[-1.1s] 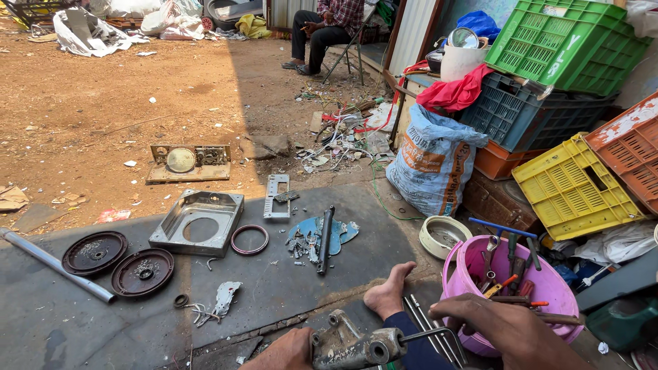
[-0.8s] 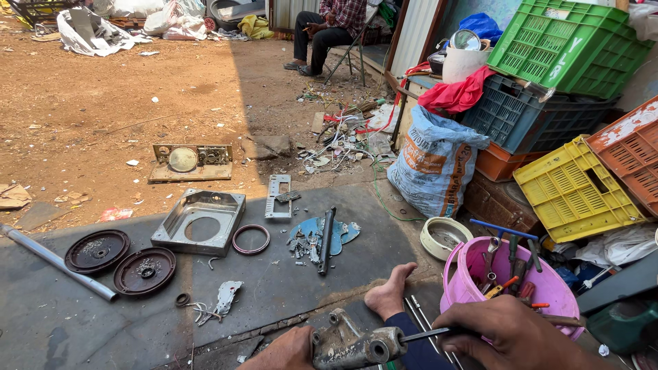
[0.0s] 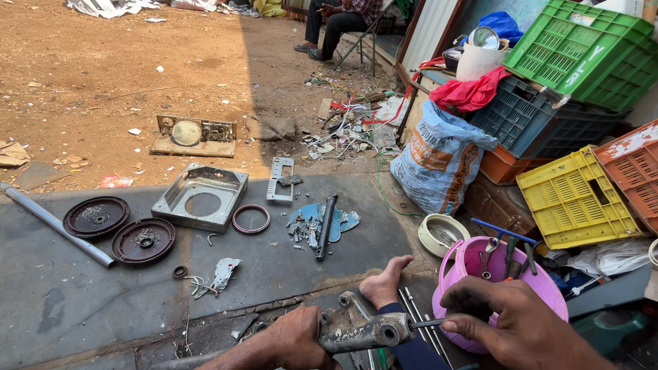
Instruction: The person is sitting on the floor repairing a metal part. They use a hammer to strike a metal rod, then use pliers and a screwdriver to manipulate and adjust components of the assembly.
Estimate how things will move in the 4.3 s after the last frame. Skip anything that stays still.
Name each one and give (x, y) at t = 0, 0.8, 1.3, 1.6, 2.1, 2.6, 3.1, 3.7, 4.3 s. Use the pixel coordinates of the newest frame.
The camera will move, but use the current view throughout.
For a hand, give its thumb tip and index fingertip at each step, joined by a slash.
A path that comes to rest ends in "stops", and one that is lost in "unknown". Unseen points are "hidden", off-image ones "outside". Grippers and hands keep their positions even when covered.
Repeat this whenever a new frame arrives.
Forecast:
grey metal motorcycle fork leg: (339, 339) (326, 332) (334, 336) (334, 335) (331, 335) (337, 332) (336, 309) (338, 309) (356, 321)
black L-shaped Allen key: (432, 323) (432, 310) (435, 313) (441, 310) (435, 312) (422, 312) (414, 284) (408, 285) (424, 303)
left hand: (334, 369)/(322, 341) (324, 360)/(332, 307) (329, 369)/(316, 345) (328, 368)/(312, 346) (327, 367)/(324, 328) (335, 360)/(326, 327) (338, 335)/(324, 314) (338, 337)/(319, 319) (349, 349)/(330, 320)
right hand: (450, 327)/(449, 313) (448, 268)/(442, 249) (470, 315)/(457, 302) (462, 282)/(449, 255) (470, 344)/(446, 327) (447, 315)/(444, 311) (439, 280)/(436, 275) (431, 278)/(421, 268) (451, 302)/(446, 302)

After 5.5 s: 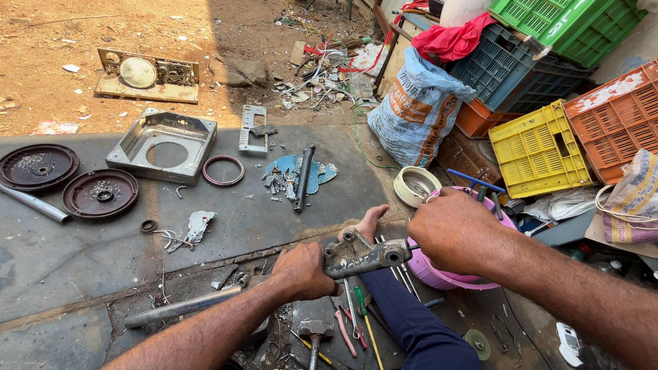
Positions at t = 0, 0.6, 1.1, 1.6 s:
right hand: (439, 246)/(438, 241) (434, 254)/(432, 237) (436, 245)/(424, 235) (431, 247)/(425, 242)

